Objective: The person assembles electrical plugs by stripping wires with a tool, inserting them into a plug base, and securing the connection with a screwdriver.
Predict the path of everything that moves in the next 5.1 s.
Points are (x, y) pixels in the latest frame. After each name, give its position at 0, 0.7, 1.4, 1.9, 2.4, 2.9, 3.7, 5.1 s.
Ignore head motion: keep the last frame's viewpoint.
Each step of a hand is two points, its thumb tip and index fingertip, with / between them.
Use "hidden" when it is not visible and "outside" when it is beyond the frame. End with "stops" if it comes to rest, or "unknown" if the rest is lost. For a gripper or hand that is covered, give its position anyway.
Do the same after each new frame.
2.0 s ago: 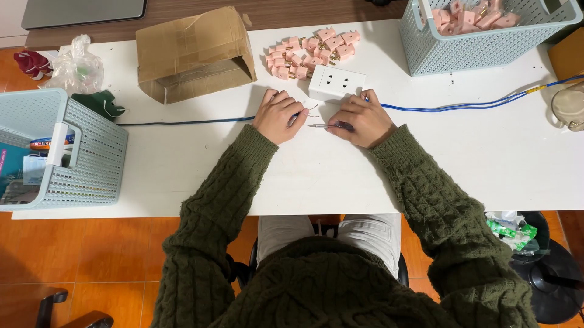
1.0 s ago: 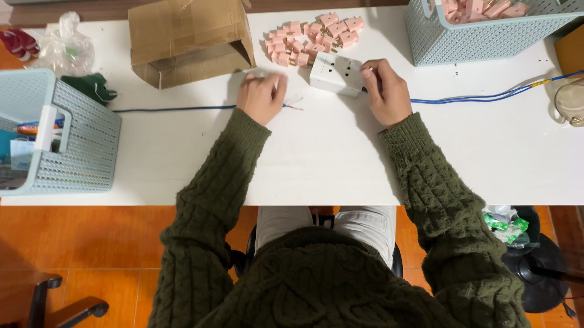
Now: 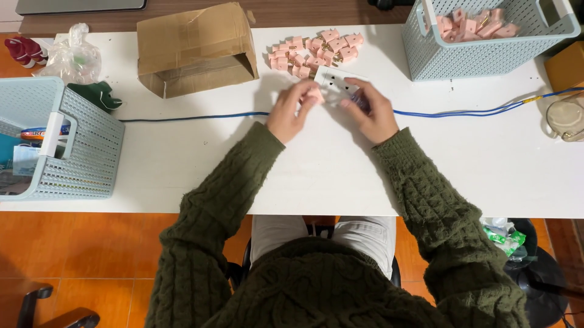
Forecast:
clear-handled tester screwdriver: (354, 97) (363, 87) (374, 73) (354, 92) (365, 87) (350, 97) (344, 105) (338, 113)
pink plug base with brass pins: (314, 95) (318, 98) (324, 101) (326, 105) (325, 105) (321, 109) (327, 119) (327, 128)
left hand: (316, 98)/(317, 87) (326, 108)/(321, 89) (326, 108)/(329, 92) (330, 113)/(329, 94) (323, 103)/(332, 97) (328, 116)/(330, 96) (333, 128)/(327, 114) (333, 139)/(326, 121)
right hand: (340, 101)/(345, 80) (357, 91)/(355, 71) (379, 72)/(381, 54) (363, 94)/(365, 70) (378, 80)/(383, 61) (364, 92)/(369, 71) (351, 105)/(348, 84) (336, 110)/(330, 94)

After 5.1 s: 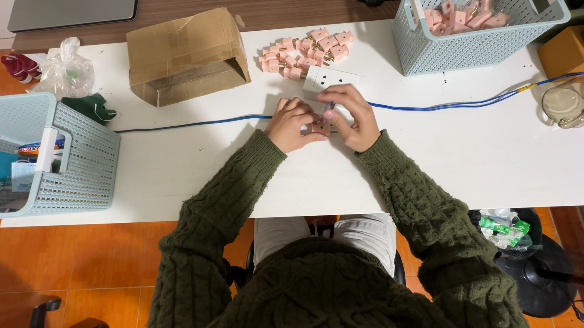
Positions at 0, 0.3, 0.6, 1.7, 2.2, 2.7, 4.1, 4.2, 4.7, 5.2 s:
clear-handled tester screwdriver: (328, 113) (330, 112) (332, 109) (330, 106) (329, 107) (331, 103) (363, 108) (366, 106) (347, 119) (346, 127)
pink plug base with brass pins: (320, 128) (322, 128) (323, 129) (323, 128) (324, 127) (322, 125) (286, 93) (288, 93) (314, 118) (319, 131)
white socket box with blue cord: (331, 83) (331, 83) (331, 83) (331, 83) (331, 83) (331, 83) (331, 83) (331, 88) (344, 75) (344, 75)
left hand: (327, 139)/(319, 122) (326, 138)/(318, 123) (326, 138)/(315, 125) (327, 136)/(315, 126) (325, 136)/(317, 125) (326, 132)/(318, 123) (273, 86)/(286, 78) (275, 86)/(288, 79) (309, 107)/(315, 98) (323, 148)/(324, 113)
right hand: (326, 110)/(319, 95) (328, 108)/(322, 94) (334, 106)/(324, 93) (335, 101)/(327, 85) (328, 108)/(325, 90) (326, 106)/(327, 84) (342, 103)/(345, 82) (341, 107)/(351, 79) (315, 135)/(319, 103) (322, 143)/(322, 124)

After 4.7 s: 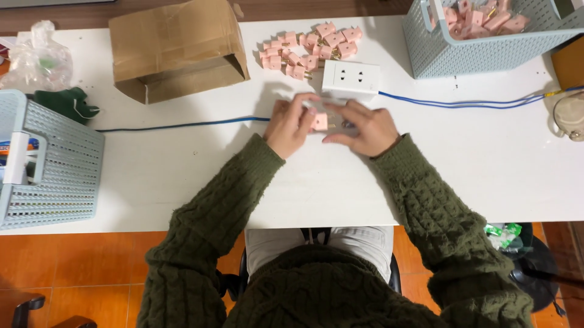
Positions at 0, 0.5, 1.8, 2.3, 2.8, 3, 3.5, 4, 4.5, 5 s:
clear-handled tester screwdriver: (354, 126) (351, 133) (360, 104) (346, 118) (345, 121) (341, 118) stops
pink plug base with brass pins: (318, 122) (323, 137) (325, 138) (324, 139) (323, 139) (322, 136) (323, 133) stops
pink plug cover: hidden (323, 134) (352, 120) stops
left hand: (313, 110)/(320, 101) (326, 154)/(328, 117) (331, 145)/(324, 132) (332, 145)/(322, 134) (331, 146)/(321, 134) (330, 144)/(320, 133) (329, 140)/(317, 130) stops
right hand: (320, 142)/(324, 107) (326, 149)/(326, 129) (364, 105)/(364, 82) (347, 119)/(342, 101) (344, 123)/(338, 101) (342, 119)/(338, 91) (338, 117)/(334, 105) (338, 117)/(335, 104) (340, 106)/(333, 88) (339, 116)/(335, 95)

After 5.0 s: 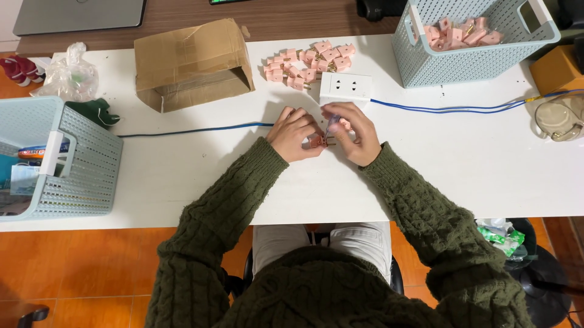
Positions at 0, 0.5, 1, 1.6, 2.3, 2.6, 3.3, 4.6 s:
clear-handled tester screwdriver: (331, 123) (332, 124) (379, 101) (349, 133) (338, 126) (349, 109) (353, 105) (331, 113)
left hand: (322, 147)/(316, 137) (322, 146)/(318, 138) (312, 132)/(307, 123) (307, 132)/(306, 125) (306, 132)/(305, 120) (291, 132)/(288, 118) (284, 110)/(280, 113) (305, 129)/(310, 123)
right hand: (331, 123)/(327, 105) (331, 127)/(329, 108) (389, 95)/(396, 74) (320, 132)/(323, 127) (320, 130)/(323, 126) (339, 112)/(339, 103) (356, 106)/(357, 104) (322, 125)/(323, 118)

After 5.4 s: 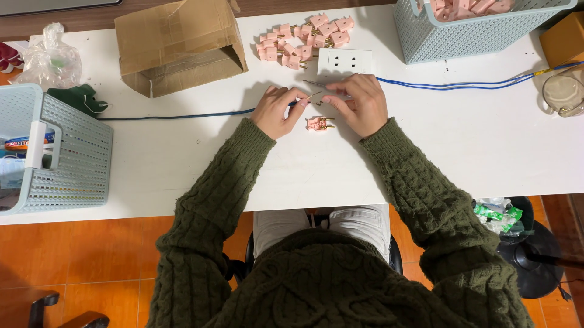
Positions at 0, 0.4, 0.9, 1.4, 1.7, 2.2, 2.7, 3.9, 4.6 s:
left hand: (306, 104)/(306, 102) (306, 102)/(304, 102) (306, 100)/(303, 102) (306, 99)/(302, 102) (305, 99)/(302, 102) (308, 106)/(303, 109) (309, 109)/(305, 112) stops
right hand: (324, 98)/(331, 89) (317, 105)/(319, 100) (318, 106)/(320, 104) (318, 104)/(321, 101) (318, 104)/(321, 101) (321, 98)/(324, 95) (321, 101)/(322, 103) stops

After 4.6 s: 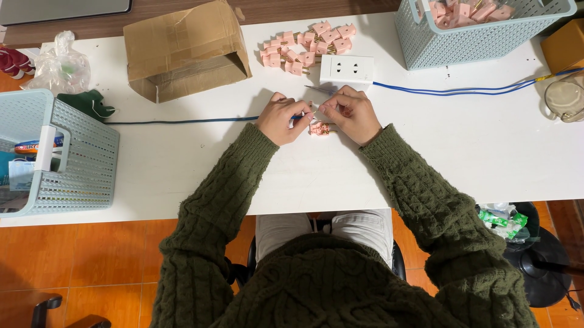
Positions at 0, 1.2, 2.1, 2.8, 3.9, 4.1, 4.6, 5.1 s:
left hand: (311, 117)/(306, 119) (311, 116)/(306, 119) (311, 116)/(307, 117) (311, 116)/(307, 117) (315, 136)/(303, 126) (315, 137)/(304, 127) (313, 121)/(301, 119) (312, 118)/(299, 122)
right hand: (322, 109)/(324, 110) (322, 108)/(324, 110) (322, 106)/(324, 109) (321, 107)/(323, 109) (328, 131)/(331, 124) (328, 131)/(331, 125) (325, 123)/(327, 119) (322, 123)/(320, 118)

